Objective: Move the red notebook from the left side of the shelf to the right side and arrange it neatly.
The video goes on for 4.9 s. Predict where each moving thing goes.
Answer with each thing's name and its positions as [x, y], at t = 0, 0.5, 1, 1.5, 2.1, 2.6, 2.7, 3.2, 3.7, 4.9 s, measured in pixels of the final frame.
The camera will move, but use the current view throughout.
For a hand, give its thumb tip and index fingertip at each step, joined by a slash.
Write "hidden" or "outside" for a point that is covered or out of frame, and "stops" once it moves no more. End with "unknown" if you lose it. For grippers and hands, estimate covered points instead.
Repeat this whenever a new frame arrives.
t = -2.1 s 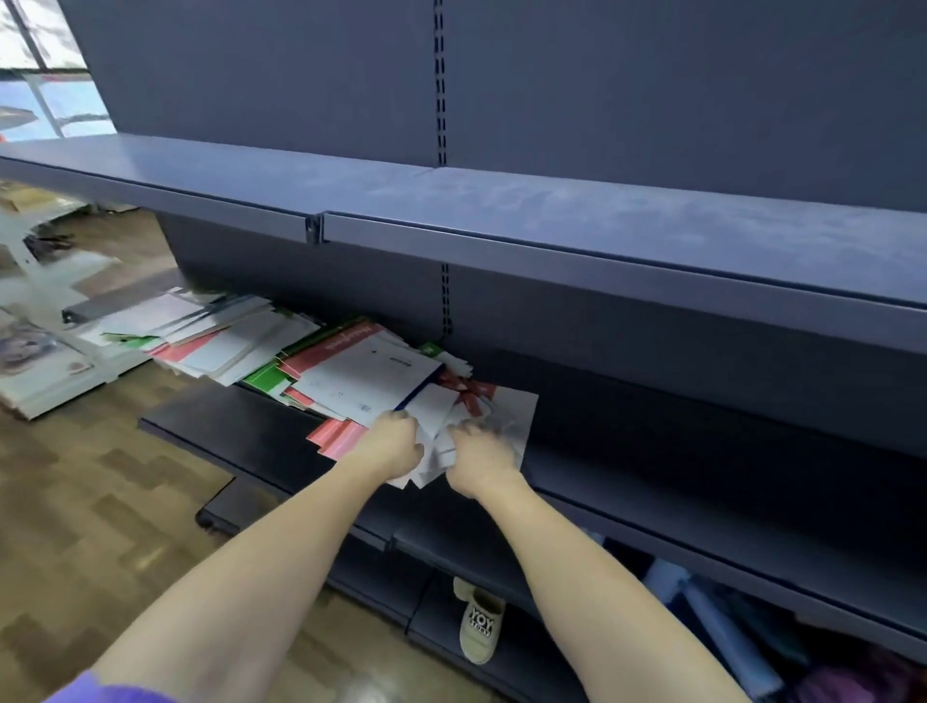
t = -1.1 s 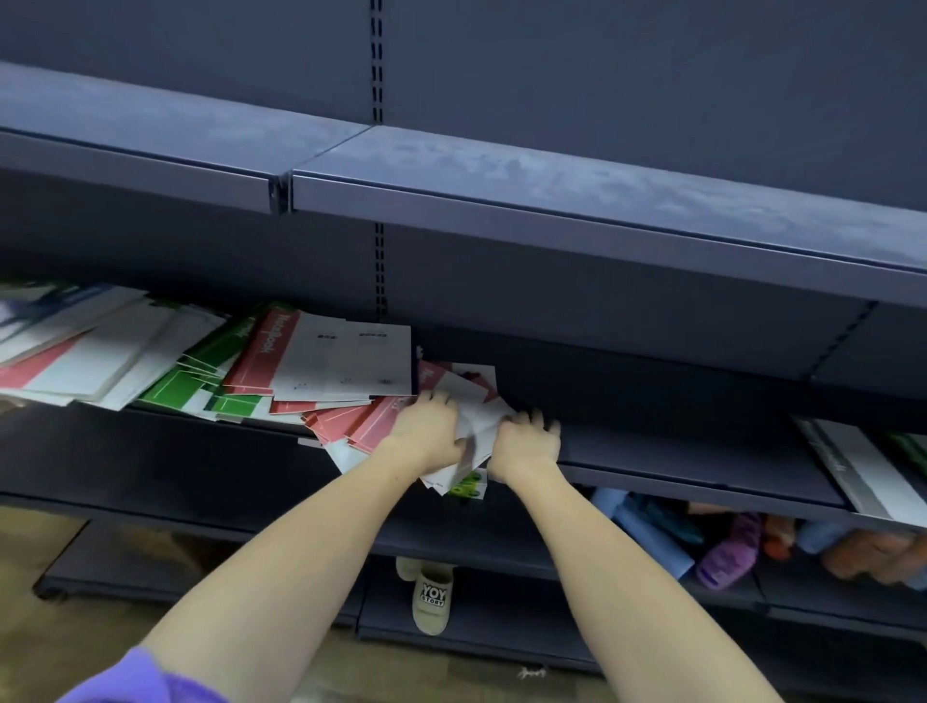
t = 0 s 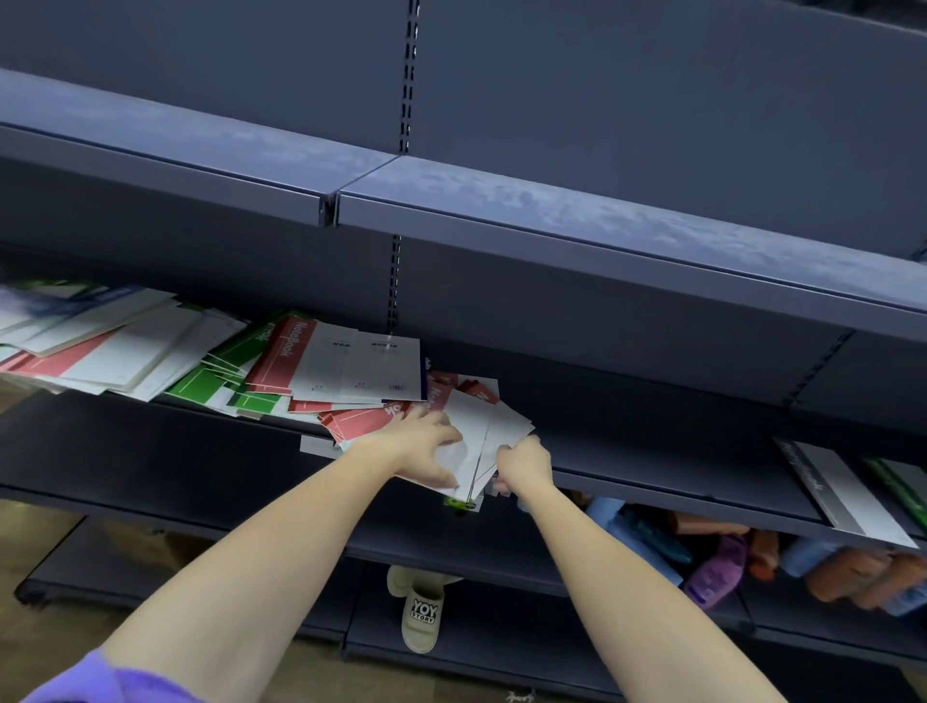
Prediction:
stack of red notebooks: [471, 435] [472, 442] [547, 449] [676, 486] [852, 523] [920, 497] outside outside outside outside
left hand: [456, 482]/[459, 434] [447, 460]/[456, 430] [482, 447]/[478, 432] [645, 459]/[616, 448] [800, 501]/[779, 487] [868, 470]/[833, 443] [897, 466]/[858, 445] outside/[911, 462] outside outside
right hand: [506, 455]/[511, 450] [476, 463]/[493, 471] [585, 471]/[582, 456] [703, 508]/[697, 497] [885, 551]/[870, 531] outside outside outside outside outside

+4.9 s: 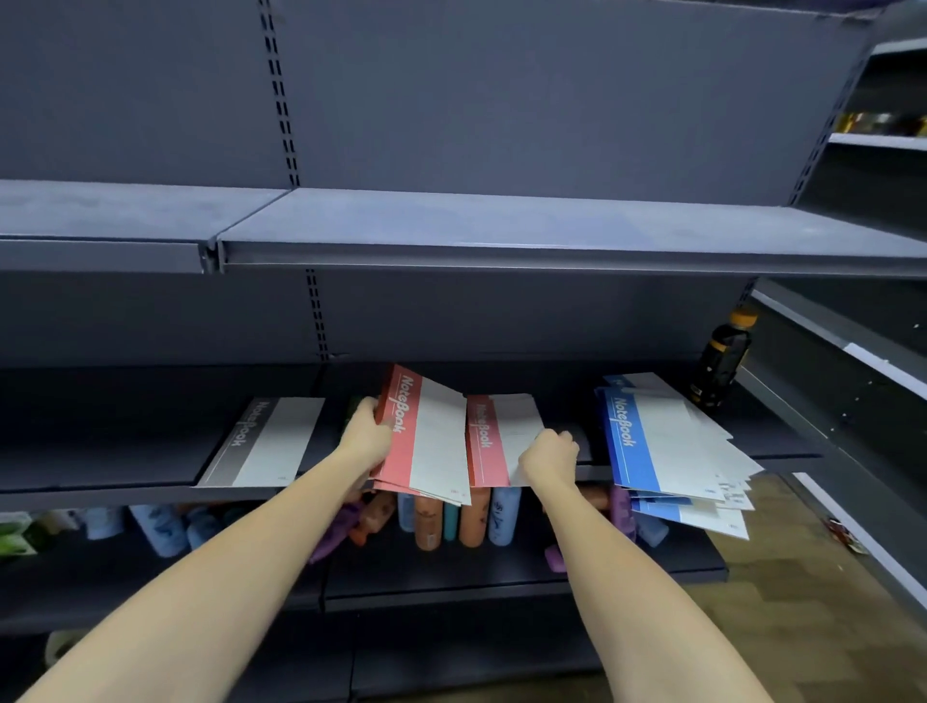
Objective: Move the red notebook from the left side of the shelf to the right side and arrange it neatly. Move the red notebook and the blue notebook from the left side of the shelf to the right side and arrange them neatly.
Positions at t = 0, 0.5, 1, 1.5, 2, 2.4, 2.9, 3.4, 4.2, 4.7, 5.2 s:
stack of red notebooks: [426, 435] [471, 433] [459, 437] [415, 419] [461, 423] [484, 430] [420, 420] [465, 425] [501, 438] [516, 431] [516, 431]
left hand: [391, 413]/[389, 407] [443, 409]/[438, 404] [433, 410]/[423, 403] [383, 396]/[374, 398] [431, 401]/[424, 397] [436, 413]/[432, 403] [382, 407]/[379, 391] [429, 410]/[425, 397] [421, 442]/[428, 433] [273, 521]/[284, 508] outside
right hand: [541, 456]/[542, 448] [497, 442]/[517, 442] [554, 451]/[560, 445] [540, 455]/[551, 445] [507, 427]/[512, 437] [534, 453]/[545, 450] [545, 458]/[545, 447] [496, 441]/[510, 433] [509, 472]/[514, 454] [343, 542]/[360, 512] outside/[17, 624]

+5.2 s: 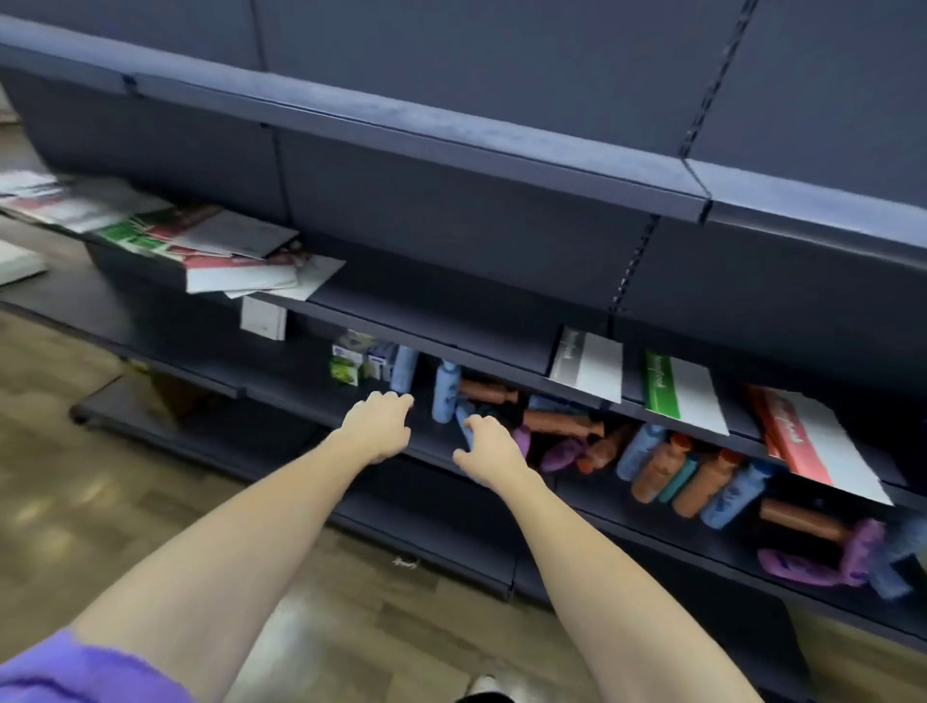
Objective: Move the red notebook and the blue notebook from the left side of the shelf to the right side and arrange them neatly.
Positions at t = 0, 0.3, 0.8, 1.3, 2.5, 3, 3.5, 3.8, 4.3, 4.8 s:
blue notebook: [243, 233] [243, 233] [243, 233] [243, 233] [234, 240] [217, 231] [217, 241] [222, 246] [254, 263] [264, 273]
blue notebook: hidden hidden hidden [186, 214] [163, 215] [155, 207] [157, 218] [161, 223] [189, 241] [201, 256]
red notebook: hidden hidden [197, 225] [197, 225] [196, 225] [189, 222] [192, 228] [198, 232] [223, 253] [242, 265]
bunch of red notebooks: [239, 274] [239, 274] [239, 274] [239, 274] [239, 274] [239, 274] [239, 274] [239, 274] [224, 247] [227, 250]
left hand: [406, 423]/[406, 404] [334, 385]/[336, 370] [224, 290]/[230, 285] [182, 263]/[197, 251] [175, 256]/[190, 246] [162, 250]/[166, 211] [151, 257]/[167, 240] [157, 263]/[173, 241] [157, 263]/[178, 257] [167, 274]/[193, 272]
right hand: [457, 450]/[468, 423] [373, 400]/[383, 376] [282, 303]/[295, 289] [231, 275]/[246, 262] [217, 250]/[242, 250] [200, 243]/[222, 252] [197, 250]/[215, 257] [204, 255]/[218, 255] [232, 271]/[237, 267] [239, 284]/[253, 277]

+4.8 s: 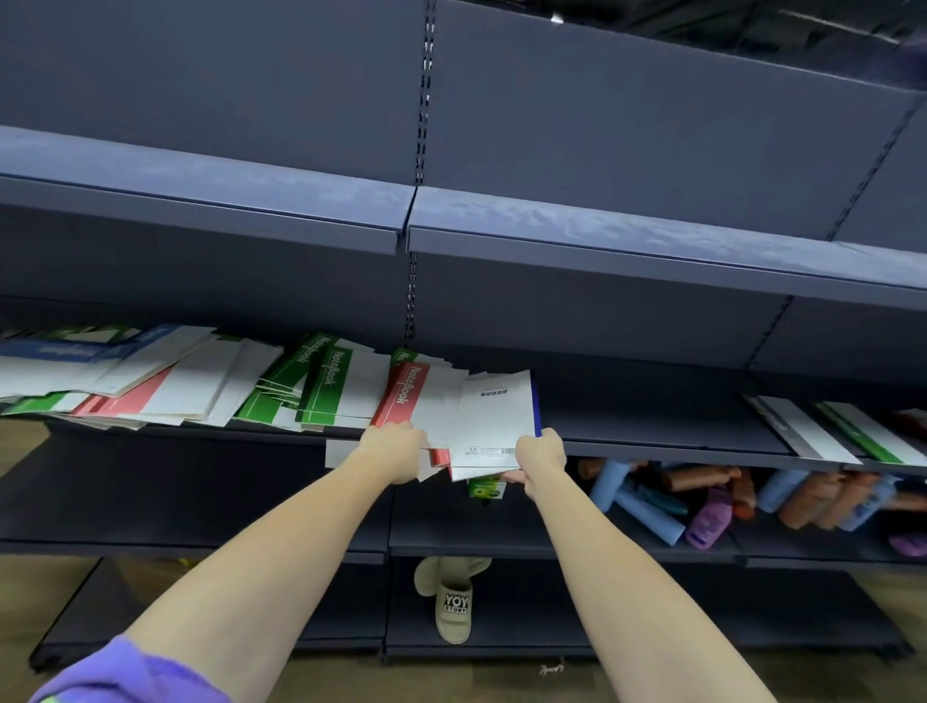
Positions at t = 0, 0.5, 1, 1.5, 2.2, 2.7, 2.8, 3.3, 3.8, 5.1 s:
blue notebook: [494, 420] [592, 428] [665, 458] [747, 474] [854, 476] [918, 460] outside outside outside outside
blue notebook: [484, 431] [588, 431] [661, 468] [759, 487] [867, 475] outside outside outside outside outside
red notebook: [463, 417] [548, 412] [633, 417] [732, 433] [850, 428] outside outside outside outside outside
bunch of red notebooks: [417, 399] [429, 410] [434, 415] [434, 415] hidden hidden hidden hidden hidden hidden
left hand: [406, 458]/[419, 442] [506, 443]/[504, 431] [629, 464]/[612, 450] [733, 478]/[717, 460] [843, 455]/[837, 441] outside outside outside outside outside
right hand: [525, 451]/[522, 434] [622, 472]/[622, 458] [719, 513]/[714, 488] [830, 539]/[820, 508] outside/[924, 501] outside outside outside outside outside

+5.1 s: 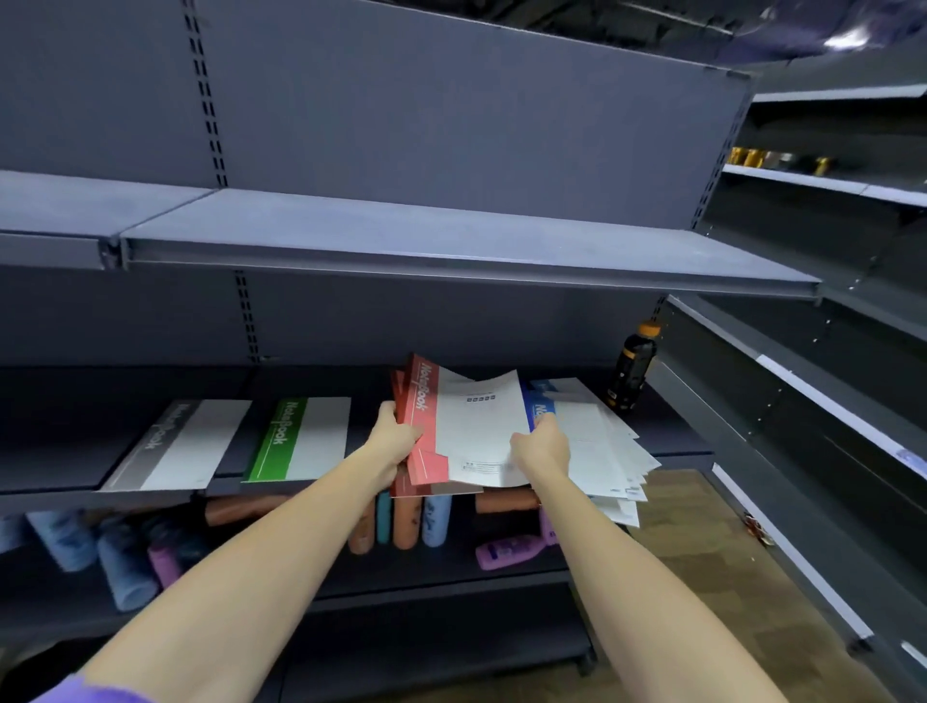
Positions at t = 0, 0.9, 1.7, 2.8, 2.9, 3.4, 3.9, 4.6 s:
blue notebook: [485, 429] [557, 436] [588, 442] stops
red notebook: [437, 420] [485, 432] [494, 433] [544, 426] [532, 420] [458, 440] [432, 444] [423, 414]
red notebook: [432, 471] [493, 483] [477, 489] [469, 447] [452, 454] [378, 461] [350, 457] [432, 461]
left hand: [415, 432]/[407, 410] [450, 450]/[448, 432] [462, 443]/[445, 428] [441, 425]/[431, 420] [423, 431]/[416, 425] [348, 444]/[347, 434] [324, 439]/[319, 427] [363, 446]/[365, 428]
right hand: [525, 441]/[535, 433] [565, 475]/[548, 448] [520, 461]/[539, 463] [598, 431]/[588, 417] [585, 427]/[576, 412] [489, 438]/[497, 431] [459, 452]/[462, 445] [485, 458]/[466, 457]

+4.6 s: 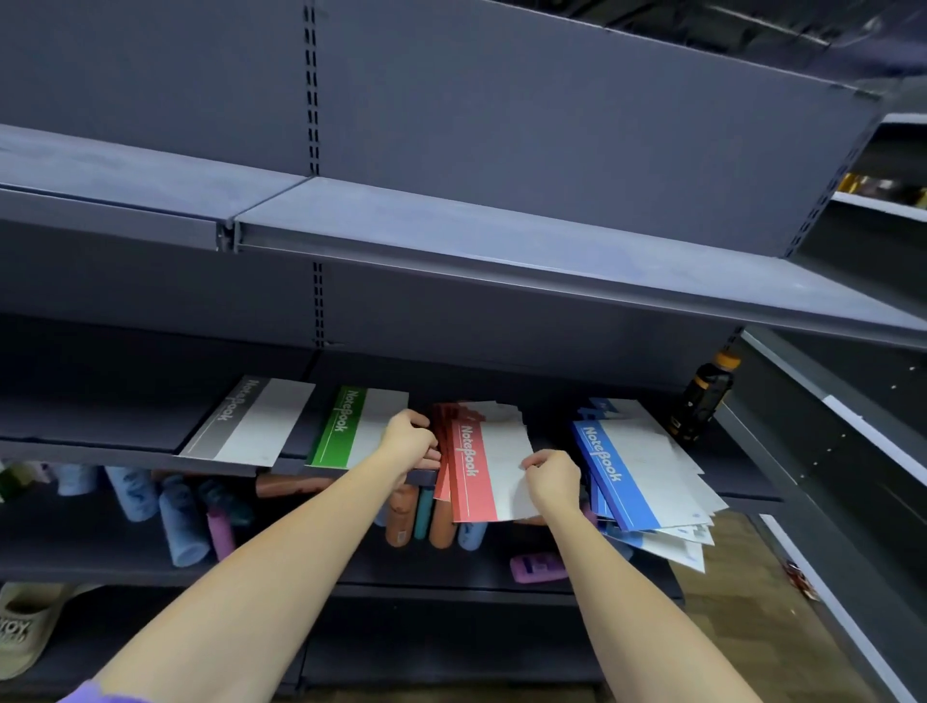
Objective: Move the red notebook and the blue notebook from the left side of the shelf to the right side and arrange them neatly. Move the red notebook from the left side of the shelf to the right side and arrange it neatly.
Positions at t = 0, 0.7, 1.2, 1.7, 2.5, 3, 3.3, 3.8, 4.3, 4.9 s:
red notebook: [490, 470] [488, 459] [506, 453] stops
left hand: [424, 446]/[427, 427] [427, 448]/[436, 446] [337, 453]/[347, 452] outside outside outside outside outside outside outside
right hand: [544, 474]/[523, 470] [483, 470]/[494, 461] [403, 473]/[409, 457] [100, 559]/[107, 546] outside outside outside outside outside outside

